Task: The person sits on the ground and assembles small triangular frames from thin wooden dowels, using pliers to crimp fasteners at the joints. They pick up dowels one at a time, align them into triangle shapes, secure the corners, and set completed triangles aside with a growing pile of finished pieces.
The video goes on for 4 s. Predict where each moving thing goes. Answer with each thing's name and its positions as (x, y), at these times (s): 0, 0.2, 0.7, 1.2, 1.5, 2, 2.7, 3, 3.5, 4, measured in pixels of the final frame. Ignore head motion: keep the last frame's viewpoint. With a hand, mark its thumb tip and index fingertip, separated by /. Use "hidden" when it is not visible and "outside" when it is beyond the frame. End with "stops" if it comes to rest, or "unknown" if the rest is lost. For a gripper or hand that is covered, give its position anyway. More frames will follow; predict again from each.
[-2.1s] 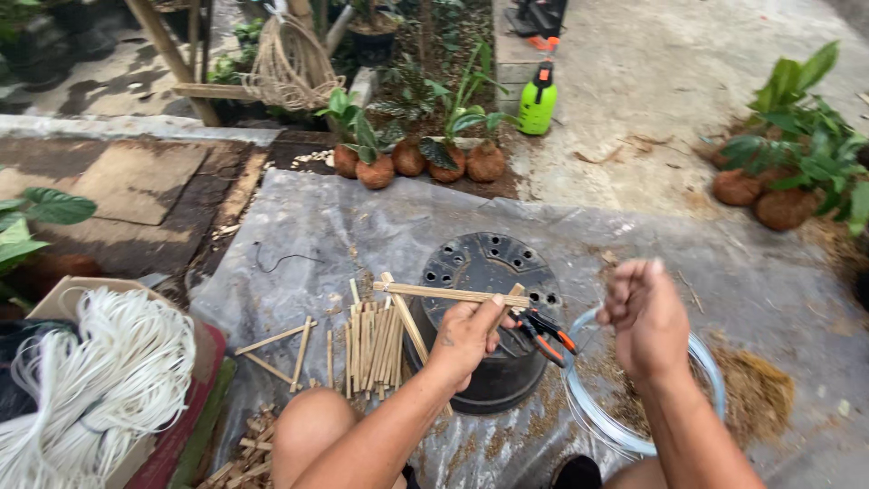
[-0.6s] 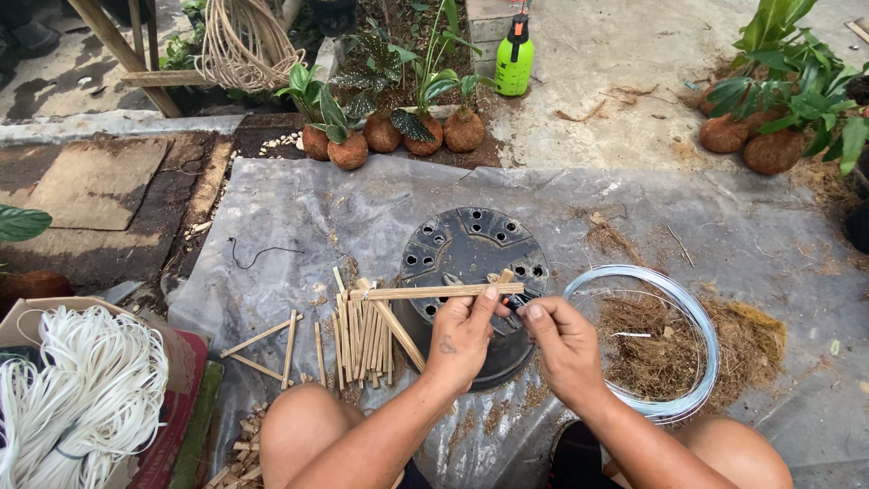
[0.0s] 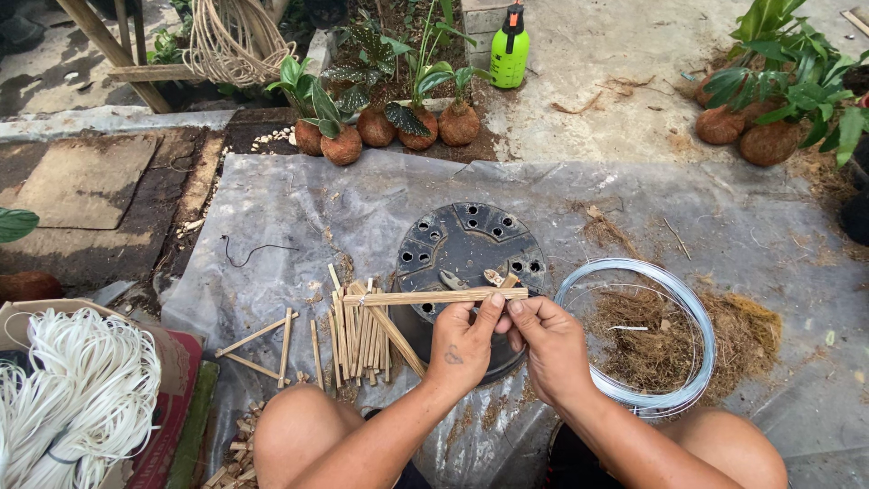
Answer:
wooden stick triangle frame: (437, 296) (437, 295) (441, 301) (444, 298) (446, 299) (441, 295) (451, 295) (458, 294) (437, 273) (433, 276)
coil of silver wire: (634, 336) (638, 334) (647, 333) (650, 330) (651, 329) (648, 328) (639, 323) (645, 318) (630, 315) (624, 317)
left hand: (498, 298)/(508, 306) (498, 297)/(508, 305) (506, 302)/(517, 313) (506, 299)/(518, 311) (510, 303)/(520, 316) (497, 301)/(502, 319) (503, 313)/(503, 330) (513, 323)/(505, 327) (492, 283)/(495, 293) (474, 279)/(480, 304)
right hand: (517, 306)/(509, 315) (525, 310)/(514, 311) (521, 313)/(516, 320) (521, 314)/(518, 319) (522, 314)/(520, 321) (521, 320)/(520, 323) (526, 306)/(519, 306) (538, 306)/(530, 297) (510, 312)/(511, 306) (503, 326)/(498, 324)

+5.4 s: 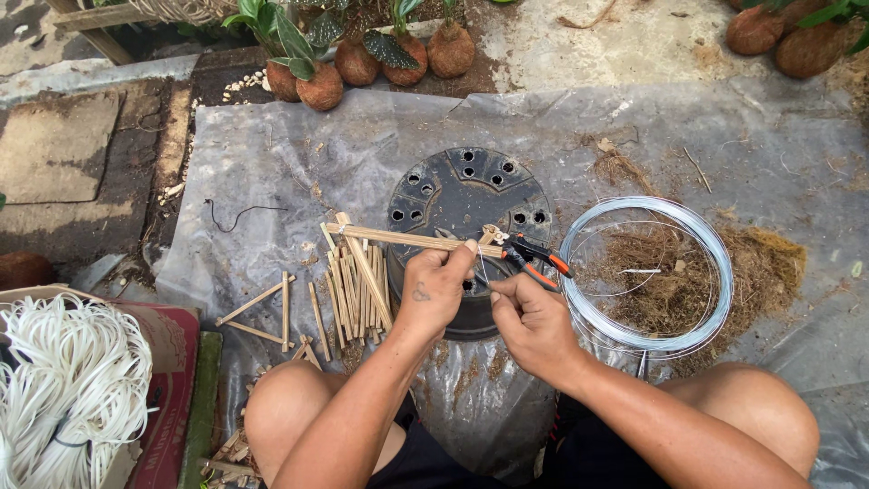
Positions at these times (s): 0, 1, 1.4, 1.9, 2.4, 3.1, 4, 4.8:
wooden stick triangle frame: (414, 240) (420, 257) (419, 267) (425, 294) (450, 292) (476, 321) (393, 245) (408, 241)
left hand: (471, 243)/(476, 265) (481, 291)/(473, 286) (484, 263)/(492, 266) (480, 263)/(486, 252) (488, 267)/(483, 245) (513, 282)/(505, 243) (441, 237)/(460, 254) (455, 252)/(454, 264)
right hand: (496, 297)/(494, 292) (503, 300)/(499, 292) (497, 289)/(501, 283) (490, 266)/(507, 278) (498, 258)/(514, 267) (529, 264)/(528, 277) (520, 292)/(528, 248) (537, 291)/(529, 234)

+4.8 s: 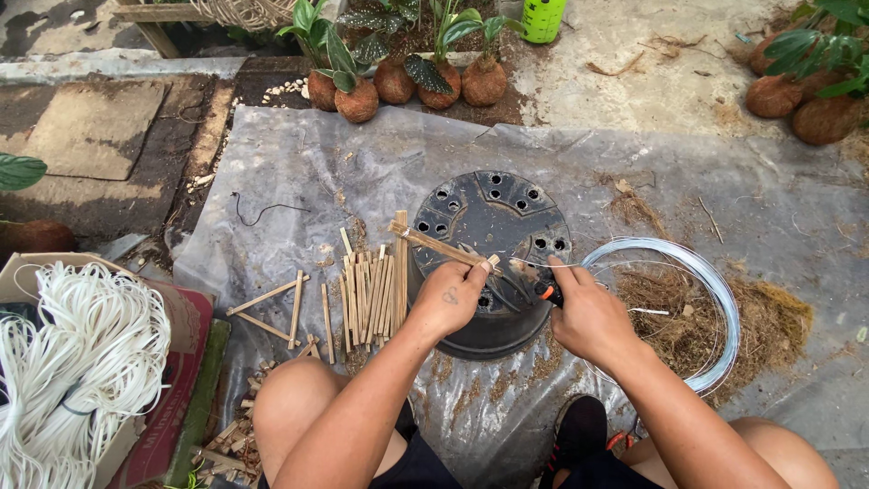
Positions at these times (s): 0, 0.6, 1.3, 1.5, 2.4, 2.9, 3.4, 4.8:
wooden stick triangle frame: (441, 249) (440, 250) (446, 250) (446, 249) (452, 255) (444, 249) (408, 247) (399, 234)
orange and black wire cutters: (542, 283) (536, 286) (536, 294) (537, 294) (532, 300) (537, 300) (560, 235) (557, 254)
grey metal pliers: (502, 285) (502, 285) (502, 285) (502, 285) (502, 285) (502, 285) (502, 285) (509, 249)
left hand: (486, 264)/(481, 277) (491, 265)/(495, 290) (493, 272)/(489, 298) (494, 273)/(490, 298) (491, 277)/(483, 301) (489, 272)/(484, 291) (465, 247)/(473, 260) (442, 254)/(435, 263)
right hand: (559, 312)/(556, 256) (548, 314)/(547, 251) (547, 318)/(534, 274) (552, 319)/(535, 272) (550, 321)/(550, 310) (549, 327)/(528, 292) (575, 269)/(592, 219) (522, 284)/(507, 260)

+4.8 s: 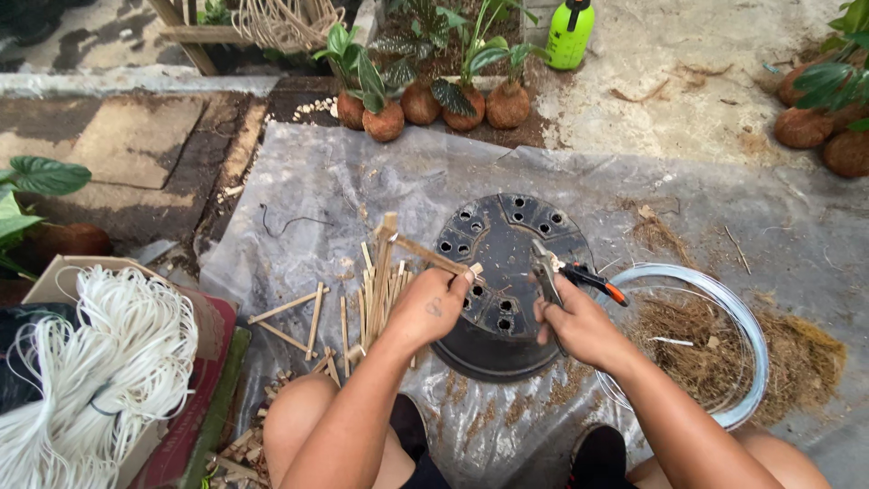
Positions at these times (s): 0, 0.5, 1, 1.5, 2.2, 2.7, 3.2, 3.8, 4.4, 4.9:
wooden stick triangle frame: (426, 254) (452, 302) (471, 318) (476, 324) (461, 332) (461, 295) (484, 322) (489, 325) (493, 330) (473, 332)
grey metal pliers: (547, 278) (560, 326) (626, 327) (634, 325) (661, 344) (598, 322) (611, 311) (635, 305) (628, 307) (634, 311)
left hand: (469, 276)/(460, 284) (509, 285)/(516, 255) (530, 299)/(539, 268) (534, 302)/(542, 269) (532, 310)/(544, 279) (525, 283)/(526, 256) (536, 300)/(538, 265) (540, 302)/(543, 267) (542, 305)/(547, 269) (533, 306)/(541, 276)
right hand: (547, 309)/(531, 284) (548, 360)/(526, 350) (580, 365)/(551, 344) (554, 351)/(547, 340) (570, 372)/(561, 393) (557, 357)/(534, 339) (562, 349)/(556, 296) (567, 348)/(562, 295) (574, 350)/(567, 300) (561, 356)/(575, 356)

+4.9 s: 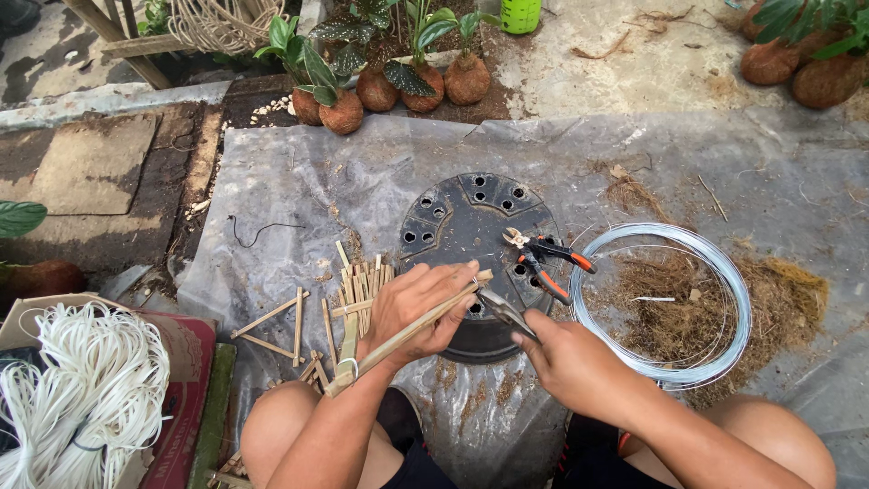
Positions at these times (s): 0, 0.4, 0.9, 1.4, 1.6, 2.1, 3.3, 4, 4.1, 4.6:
wooden stick triangle frame: (410, 331) (411, 337) (399, 305) (432, 323) (437, 327) (433, 327) (439, 320) (434, 327) (430, 319) (432, 316)
grey metal pliers: (505, 311) (514, 328) (503, 319) (506, 295) (505, 293) (500, 297) (502, 288) (508, 307) (506, 307) (508, 285)
left hand: (470, 296)/(474, 265) (478, 298)/(483, 269) (463, 274)/(464, 243) (477, 285)/(471, 248) stops
right hand: (512, 340)/(528, 337) (522, 353)/(516, 371) (506, 342)/(479, 332) (524, 329)/(521, 271) (522, 327)/(518, 270) (515, 327)/(514, 298) (527, 325)/(520, 265) (511, 330)/(489, 325) (508, 332)/(495, 330) (537, 315)/(523, 258)

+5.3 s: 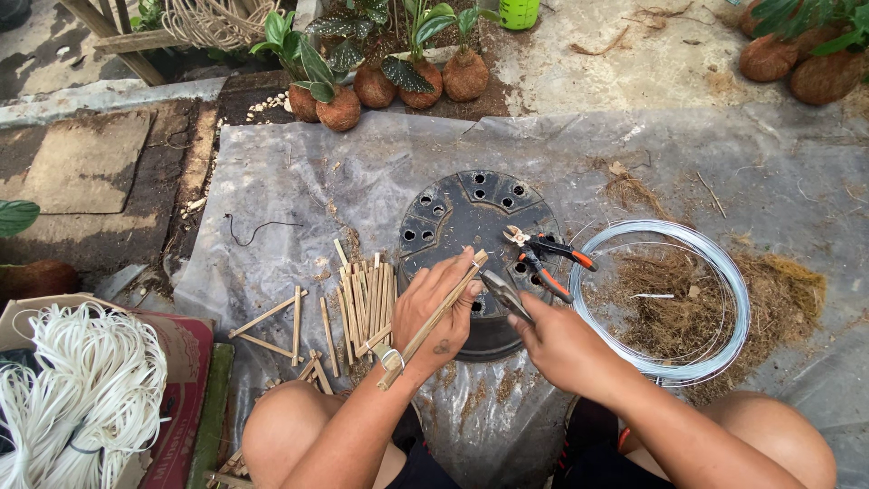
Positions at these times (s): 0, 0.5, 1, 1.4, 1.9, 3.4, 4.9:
wooden stick triangle frame: (434, 318) (394, 281) (403, 277) (399, 285) (398, 285) (413, 303) (404, 294)
orange and black wire cutters: (539, 253) (539, 253) (539, 253) (527, 253) (555, 255) (495, 291) (493, 297)
left hand: (478, 281)/(473, 250) (453, 257)/(456, 240) (440, 261)/(468, 277) (440, 268)/(465, 282) (443, 271)/(456, 259) (461, 276)/(468, 259) (451, 266)/(467, 265)
right hand: (515, 324)/(515, 306) (519, 309)/(521, 314) (492, 304)/(502, 272) (529, 282)/(549, 242) (555, 257)/(537, 257) (509, 320)/(513, 271) (505, 330)/(505, 267)

